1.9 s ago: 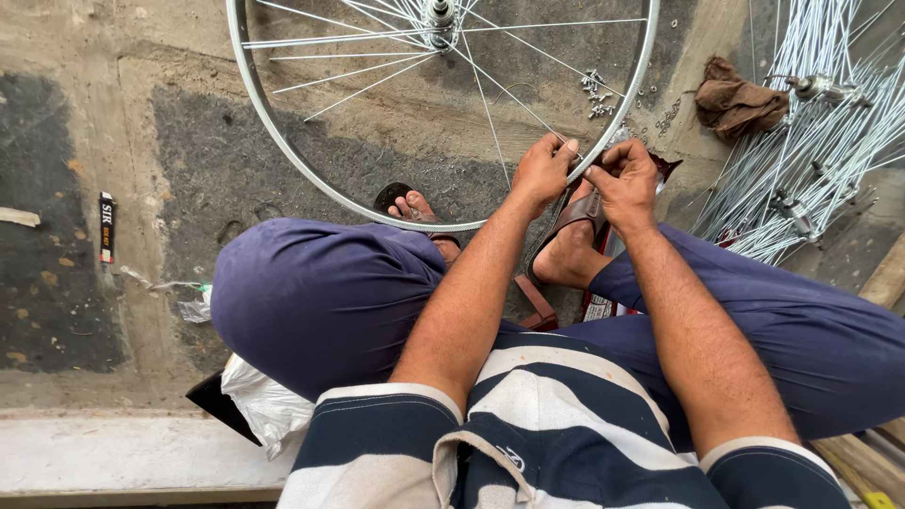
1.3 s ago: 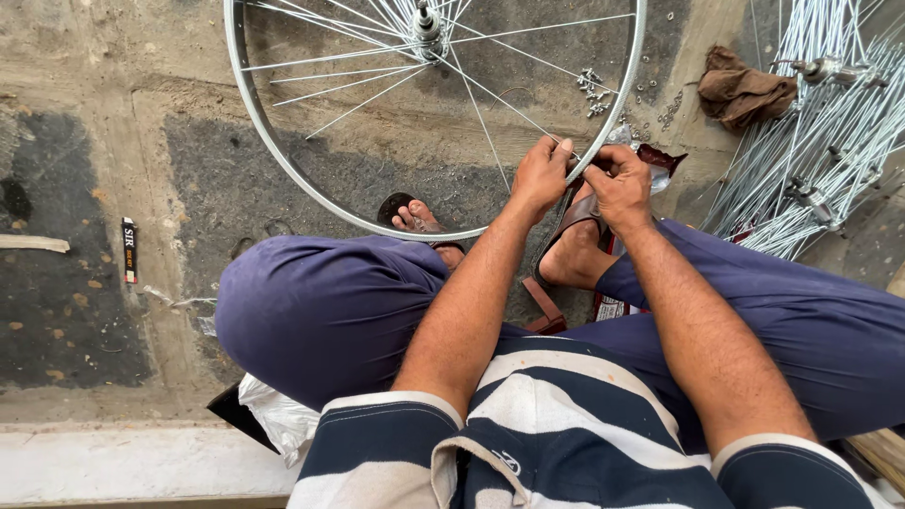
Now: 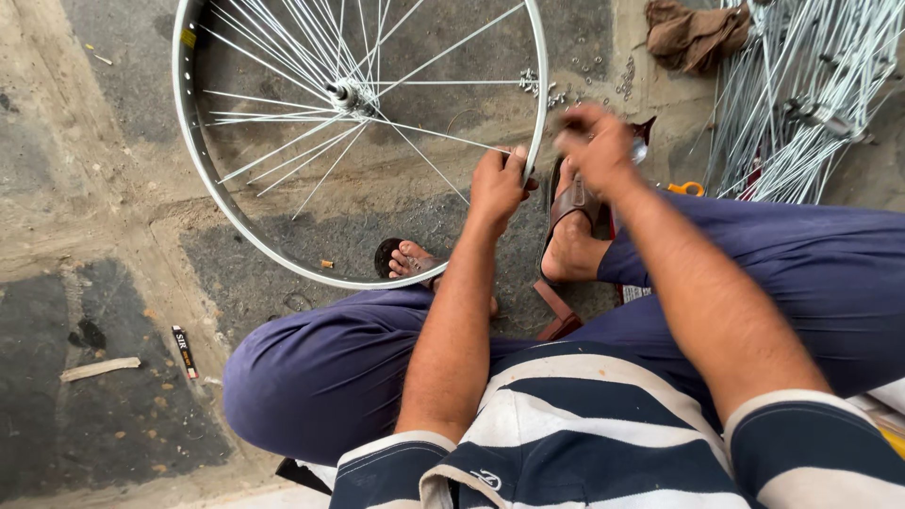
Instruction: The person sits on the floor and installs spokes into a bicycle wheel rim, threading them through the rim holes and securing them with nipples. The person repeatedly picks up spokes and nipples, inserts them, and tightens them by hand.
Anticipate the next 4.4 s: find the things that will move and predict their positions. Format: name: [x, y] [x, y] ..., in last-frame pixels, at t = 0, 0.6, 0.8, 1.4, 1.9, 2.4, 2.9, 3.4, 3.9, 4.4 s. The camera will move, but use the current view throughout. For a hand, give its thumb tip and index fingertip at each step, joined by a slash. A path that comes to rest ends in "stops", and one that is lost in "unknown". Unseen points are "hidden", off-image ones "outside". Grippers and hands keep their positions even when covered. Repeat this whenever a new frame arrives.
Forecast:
small metal spoke nipple: hidden hidden hidden hidden hidden hidden hidden [550, 78] [566, 92] [562, 152]
left hand: [522, 148]/[523, 160] [521, 152]/[522, 157] [521, 154]/[518, 163] [523, 151]/[521, 156] [526, 152]/[523, 167] [525, 149]/[522, 163] [525, 154]/[524, 157] [514, 143]/[512, 150] [513, 137]/[506, 147] [529, 157]/[526, 161]
right hand: [561, 136]/[566, 117] [625, 160]/[623, 150] [624, 173]/[635, 162] [623, 123]/[625, 116] [624, 110]/[623, 98] [570, 84]/[568, 83] [553, 90]/[561, 89] [551, 54]/[551, 53] [582, 91]/[575, 79] [565, 131]/[568, 119]

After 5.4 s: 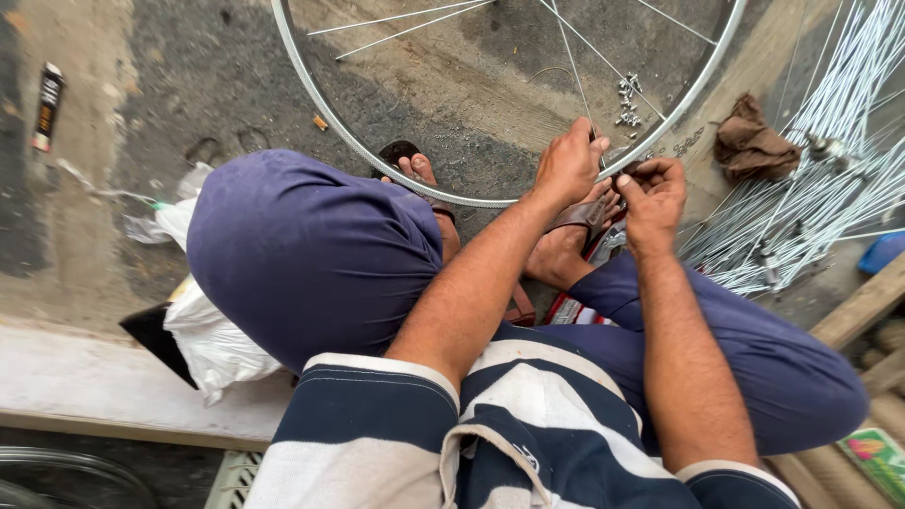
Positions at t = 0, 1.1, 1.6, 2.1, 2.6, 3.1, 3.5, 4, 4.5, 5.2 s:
silver bicycle wheel with hub and spokes: [502, 28] [504, 3] outside outside outside outside outside outside outside outside
left hand: [605, 140]/[589, 137] [607, 160]/[596, 158] [599, 157]/[580, 164] [604, 161]/[595, 135] [602, 160]/[586, 132] [609, 163]/[591, 135] [602, 154]/[583, 134] [607, 164]/[590, 130] [605, 144]/[595, 163] [602, 164]/[593, 172]
right hand: [622, 177]/[645, 167] [612, 177]/[618, 169] [603, 180]/[607, 174] [608, 178]/[612, 170] [607, 180]/[611, 171] [606, 182]/[611, 174] [608, 183]/[614, 172] [604, 185]/[608, 175] [610, 181]/[615, 173] [631, 180]/[637, 169]

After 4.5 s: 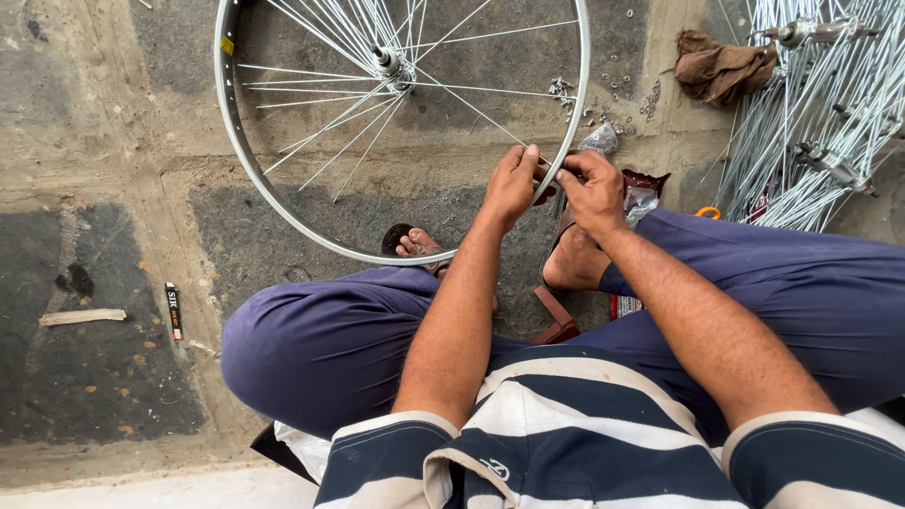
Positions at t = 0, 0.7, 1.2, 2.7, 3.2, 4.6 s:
left hand: [534, 147]/[541, 164] [549, 160]/[548, 170] [554, 161]/[551, 168] [549, 158]/[542, 166] [554, 155]/[541, 175] [564, 157]/[568, 143]
right hand: [559, 173]/[561, 164] [583, 161]/[584, 148] [598, 124]/[596, 121] [652, 101]/[655, 95] [632, 97]/[633, 94] [572, 157]/[570, 149]

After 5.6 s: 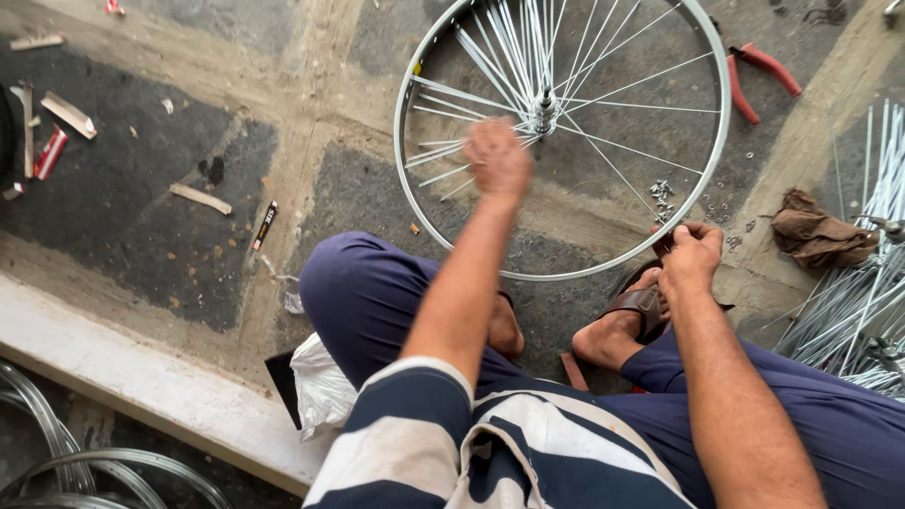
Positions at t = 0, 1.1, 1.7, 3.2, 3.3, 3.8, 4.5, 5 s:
silver bicycle wheel with hub and spokes: [554, 119] [539, 116] [547, 124] [536, 138] [536, 138] [532, 133] [539, 124] [542, 124]
left hand: [518, 137]/[506, 126] [489, 125]/[486, 126] [586, 199]/[594, 213] [648, 208]/[644, 220] [647, 207]/[644, 220] [654, 216]/[654, 217] [661, 225]/[655, 229] [664, 227]/[657, 229]
right hand: [680, 227]/[688, 224] [672, 221]/[680, 217] [679, 213]/[689, 207] [664, 234]/[684, 225] [663, 233]/[684, 224] [669, 234]/[675, 222] [665, 244]/[671, 232] [765, 254]/[774, 248]

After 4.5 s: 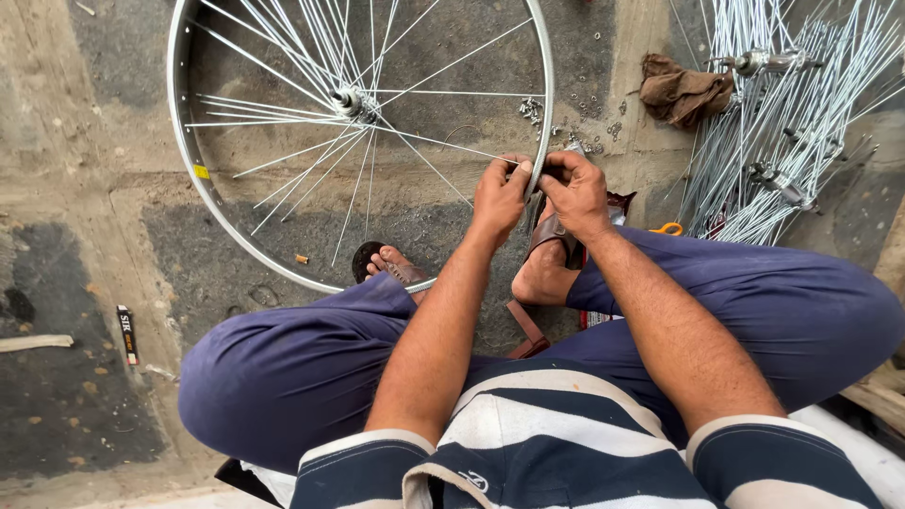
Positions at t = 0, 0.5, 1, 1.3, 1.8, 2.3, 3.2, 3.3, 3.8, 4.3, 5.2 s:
silver bicycle wheel with hub and spokes: [356, 106] [358, 105] [353, 111] [357, 110] [357, 111] [355, 109] [360, 107] [359, 104] [369, 103] [375, 114] [366, 110]
small metal spoke nipple: hidden hidden hidden hidden hidden [530, 112] [557, 166] [551, 164] [546, 165] [540, 167] [538, 169]
left hand: [528, 163]/[526, 165] [532, 165]/[527, 167] [526, 170]/[519, 172] [527, 169]/[522, 171] [524, 169]/[519, 174] [525, 166]/[518, 176] [529, 163]/[520, 170] [524, 164]/[513, 169] [512, 158]/[516, 158] [518, 147]/[519, 155] [515, 149]/[517, 157]
right hand: [540, 178]/[540, 163] [633, 137]/[638, 128] [622, 137]/[621, 135] [584, 114]/[579, 105] [540, 105]/[540, 98] [534, 107]/[535, 102] [571, 158]/[578, 149] [558, 156]/[563, 148] [566, 66]/[571, 55] [539, 169]/[554, 152] [537, 172]/[551, 160]

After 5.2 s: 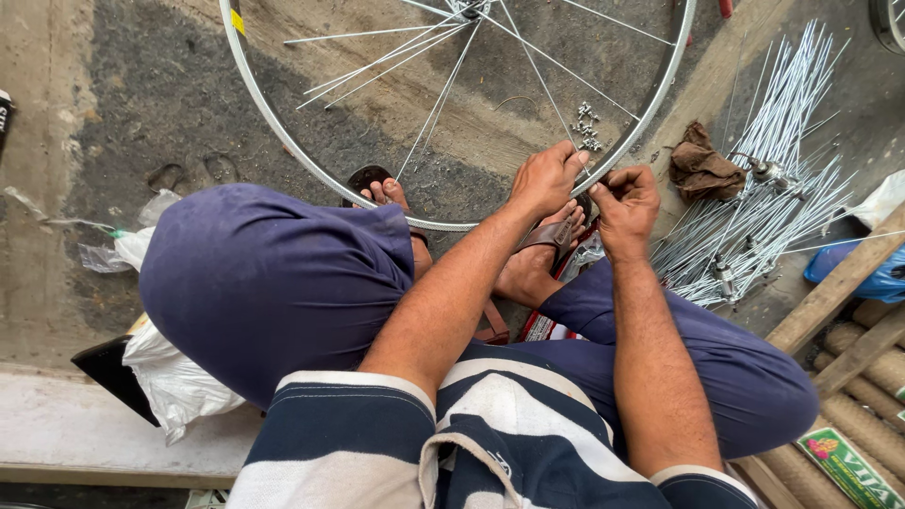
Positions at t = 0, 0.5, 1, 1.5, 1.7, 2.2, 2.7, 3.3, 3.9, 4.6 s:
silver bicycle wheel with hub and spokes: [464, 31] outside outside outside outside [476, 4] [476, 2] [469, 2] [470, 1] outside
small metal spoke nipple: [597, 184] [580, 183] [569, 182] [572, 183] [573, 186] [573, 189] [573, 187] [572, 187] [572, 186] [579, 174]
left hand: [586, 154]/[575, 163] [575, 160]/[563, 139] [570, 164]/[551, 134] [570, 165]/[551, 132] [570, 170]/[556, 137] [570, 156]/[547, 143] [572, 175]/[567, 168] [579, 168]/[565, 164] [583, 162]/[567, 163] [582, 152]/[565, 148]
right hand: [593, 186]/[615, 181] [579, 182]/[584, 171] [571, 182]/[573, 171] [573, 184]/[575, 174] [575, 187]/[576, 176] [574, 189]/[576, 179] [566, 185]/[575, 173] [569, 184]/[579, 172] [570, 187]/[581, 169] [577, 176]/[586, 157]

